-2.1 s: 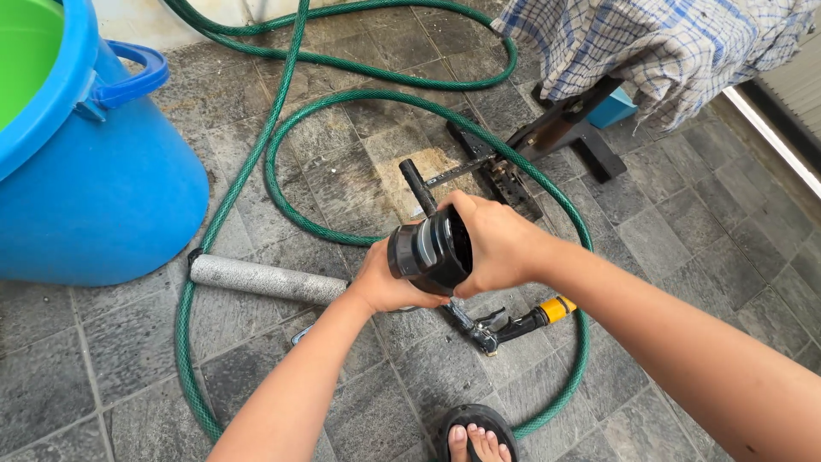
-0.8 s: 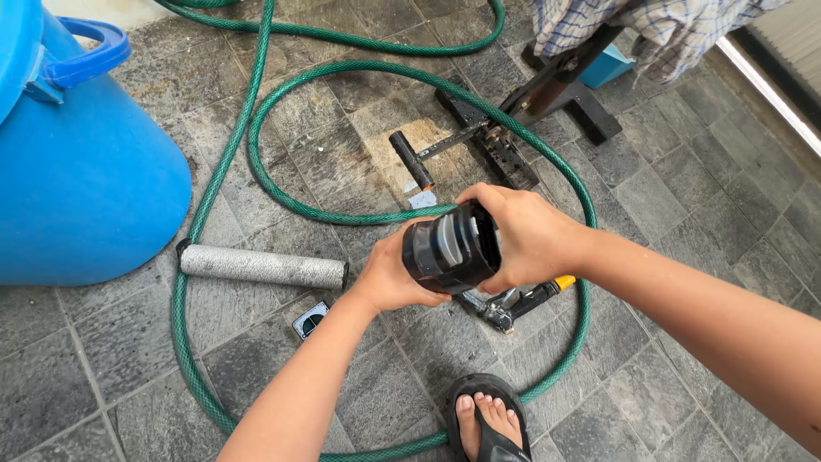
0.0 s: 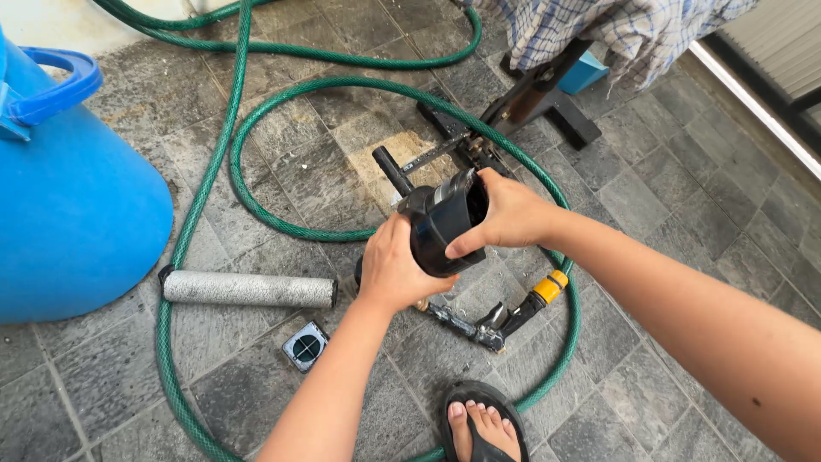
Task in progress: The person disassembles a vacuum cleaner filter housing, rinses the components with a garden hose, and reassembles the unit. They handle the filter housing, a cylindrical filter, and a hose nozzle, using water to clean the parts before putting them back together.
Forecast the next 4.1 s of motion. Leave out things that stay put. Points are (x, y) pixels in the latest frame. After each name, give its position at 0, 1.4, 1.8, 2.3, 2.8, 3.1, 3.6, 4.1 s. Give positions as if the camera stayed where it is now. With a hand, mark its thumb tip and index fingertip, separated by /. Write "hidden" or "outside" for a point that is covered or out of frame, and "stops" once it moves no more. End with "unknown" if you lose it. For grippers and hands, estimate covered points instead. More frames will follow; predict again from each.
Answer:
dark translucent vacuum tank: (404, 241) (436, 256) (564, 273) (645, 239) (665, 213) (685, 198) (584, 230) (464, 287)
black tank lid insert with grey seal: (452, 222) (587, 253) (666, 272) (633, 313) stops
left hand: (454, 278)/(416, 211) (456, 304)/(416, 236) (577, 322)/(549, 211) (676, 297)/(629, 207) (717, 238)/(640, 191) (599, 199)/(564, 221) (595, 200)/(568, 226) (485, 300)/(454, 240)
right hand: (455, 254)/(470, 189) (628, 281)/(612, 242) (696, 295)/(677, 290) (589, 322)/(679, 248) (670, 224)/(635, 231) (729, 178)/(666, 203) (621, 226)/(568, 233) (533, 345)/(490, 325)

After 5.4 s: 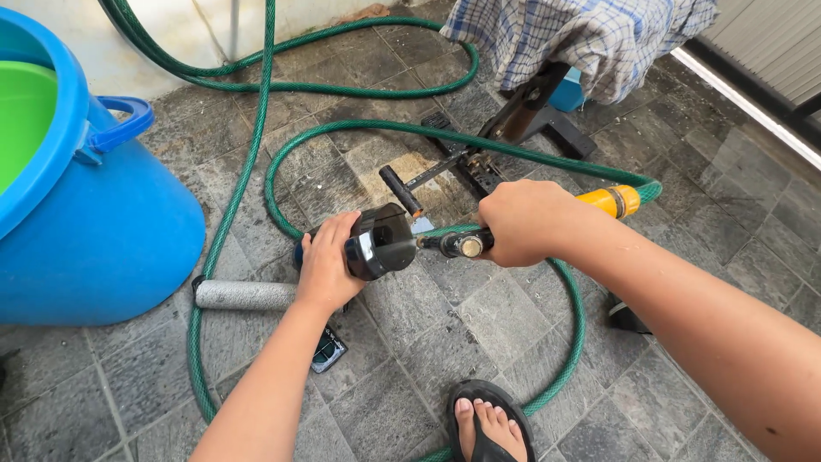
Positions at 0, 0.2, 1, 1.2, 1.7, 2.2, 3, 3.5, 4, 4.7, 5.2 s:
dark translucent vacuum tank: (366, 244) (369, 244) (366, 246) (367, 246) (391, 225) (488, 239) (529, 253) (430, 252) (432, 259) stops
black tank lid insert with grey seal: (627, 317) (627, 317) (627, 317) (627, 317) (627, 317) (627, 317) (627, 317) (627, 317) (627, 317) (623, 282) (616, 208)
green garden hose with black and yellow spray nozzle: (488, 240) (487, 258) (488, 255) (486, 260) (505, 239) (639, 279) (589, 339) (572, 306) (580, 329) (603, 327) (621, 325)
left hand: (371, 269)/(356, 214) (372, 272)/(357, 215) (371, 276)/(349, 217) (369, 276)/(350, 216) (390, 258)/(371, 198) (497, 240)/(484, 207) (531, 265)/(522, 243) (424, 298)/(422, 237) (425, 375)/(389, 352) (655, 318)/(652, 293) (616, 211)/(594, 206)
right hand: (482, 257)/(502, 241) (479, 277)/(504, 260) (485, 269)/(493, 258) (484, 270)/(494, 262) (496, 263)/(516, 251) (629, 258)/(622, 269) (586, 314)/(588, 332) (555, 286)/(563, 303) (568, 310)/(568, 326) (579, 327)/(575, 344) (618, 311)/(618, 333)

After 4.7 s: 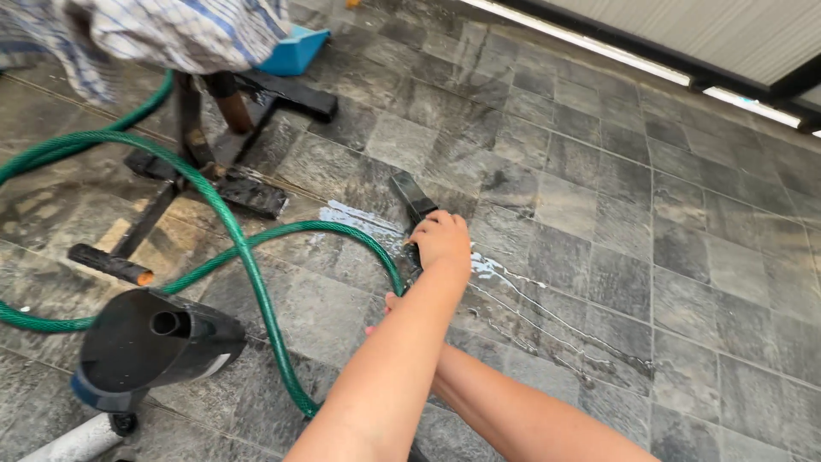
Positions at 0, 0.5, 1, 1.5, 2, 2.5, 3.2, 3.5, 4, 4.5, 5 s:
black tank lid insert with grey seal: (425, 218) (379, 156) (299, 156) (277, 178) (248, 186) (239, 189) (243, 179) (249, 185) (242, 177) (298, 179) (327, 195)
green garden hose with black and yellow spray nozzle: (411, 279) (423, 269) (409, 235) (378, 248) (366, 215) (370, 210) (374, 227) (375, 238) (386, 233) (362, 214) (398, 210)
left hand: (457, 239)/(446, 218) (371, 162)/(356, 164) (281, 162)/(286, 169) (243, 199)/(273, 205) (208, 201)/(247, 212) (194, 200)/(234, 216) (208, 202)/(245, 207) (223, 207)/(258, 210) (205, 183)/(236, 195) (277, 171)/(265, 149) (311, 188)/(296, 163)
right hand: (388, 294)/(390, 312) (397, 268)/(405, 289) (377, 243)/(392, 256) (353, 268)/(370, 265) (348, 247)/(371, 247) (353, 244)/(372, 241) (361, 256)/(384, 261) (359, 263)/(381, 271) (376, 256)/(396, 259) (379, 240)/(392, 251) (406, 236)/(419, 246)

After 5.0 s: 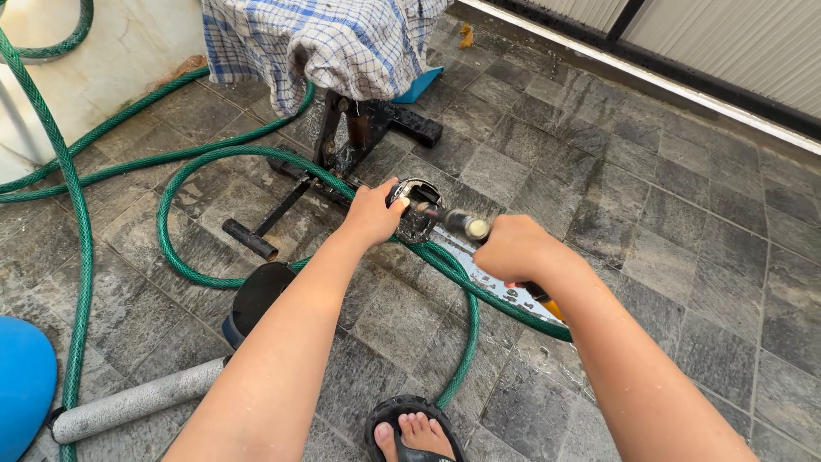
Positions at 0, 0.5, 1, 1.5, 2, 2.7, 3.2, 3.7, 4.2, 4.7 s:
dark translucent vacuum tank: (259, 303) (259, 303) (259, 303) (259, 303) (259, 303) (259, 303) (259, 303) (259, 303) (264, 348) (277, 344)
black tank lid insert with grey seal: (414, 209) (410, 209) (272, 189) (105, 268) outside outside (70, 327) (258, 271) (274, 310) (281, 306)
green garden hose with black and yellow spray nozzle: (481, 234) (482, 236) (475, 236) (267, 186) outside outside outside stops
left hand: (403, 201)/(393, 178) (399, 203)/(386, 180) (218, 194)/(250, 204) outside/(36, 305) outside outside outside/(25, 357) (212, 330)/(232, 329) (193, 315)/(240, 303) (233, 312)/(248, 302)
right hand: (487, 258)/(497, 269) (483, 260)/(496, 269) (469, 279)/(459, 202) (239, 242)/(197, 181) outside outside outside (254, 352)/(134, 252) (256, 296)/(232, 226) (273, 258)/(286, 266)

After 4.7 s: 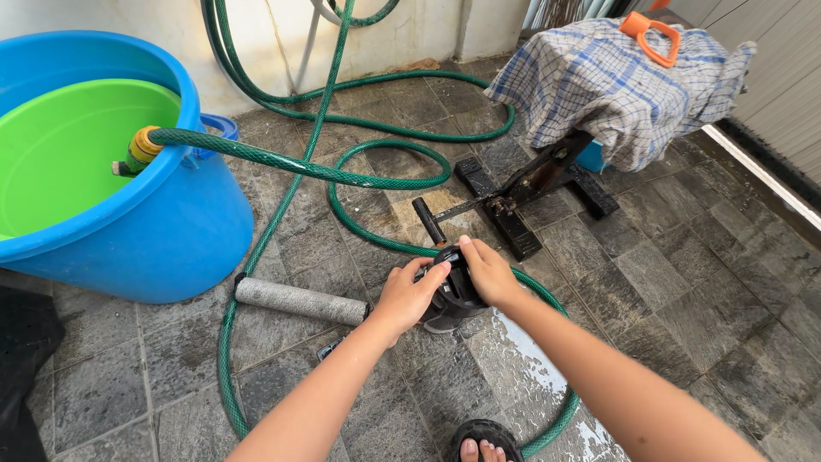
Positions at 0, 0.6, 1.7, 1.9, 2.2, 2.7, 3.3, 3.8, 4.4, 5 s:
dark translucent vacuum tank: (445, 305) (443, 298) (477, 304) (477, 304) (477, 304) (477, 304) (477, 304) (458, 308) stops
black tank lid insert with grey seal: (458, 278) (466, 278) (486, 293) (486, 293) (486, 293) (486, 293) (486, 293) (460, 287) stops
small square black-framed filter: (328, 350) (328, 350) (476, 272) (479, 274) (479, 274) (477, 280) (478, 280) (481, 281) (477, 280) (464, 284)
left hand: (445, 264)/(433, 263) (382, 334)/(357, 314) (479, 298)/(468, 255) (477, 299)/(461, 261) (479, 301)/(458, 266) (479, 306)/(463, 266) (479, 301)/(471, 262) (469, 330)/(454, 245) (464, 329)/(450, 240) (453, 285)/(446, 257)
right hand: (464, 240)/(458, 250) (472, 234)/(475, 232) (517, 238)/(515, 224) (512, 240)/(510, 226) (485, 243)/(481, 232) (474, 262)/(471, 257) (477, 266)/(469, 261) (497, 310)/(477, 263) (483, 313)/(476, 263) (472, 288)/(467, 254)

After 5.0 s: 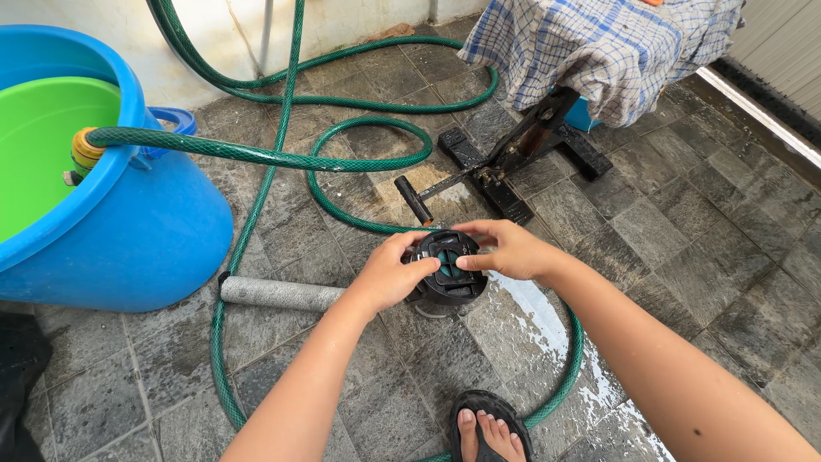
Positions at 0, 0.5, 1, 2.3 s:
dark translucent vacuum tank: (440, 290) (439, 293) (421, 284) hidden
left hand: (438, 265)/(430, 235) (430, 260)/(427, 239) (313, 316)/(326, 283) unknown
right hand: (459, 266)/(452, 230) (464, 272)/(463, 228) (455, 309)/(411, 225) unknown

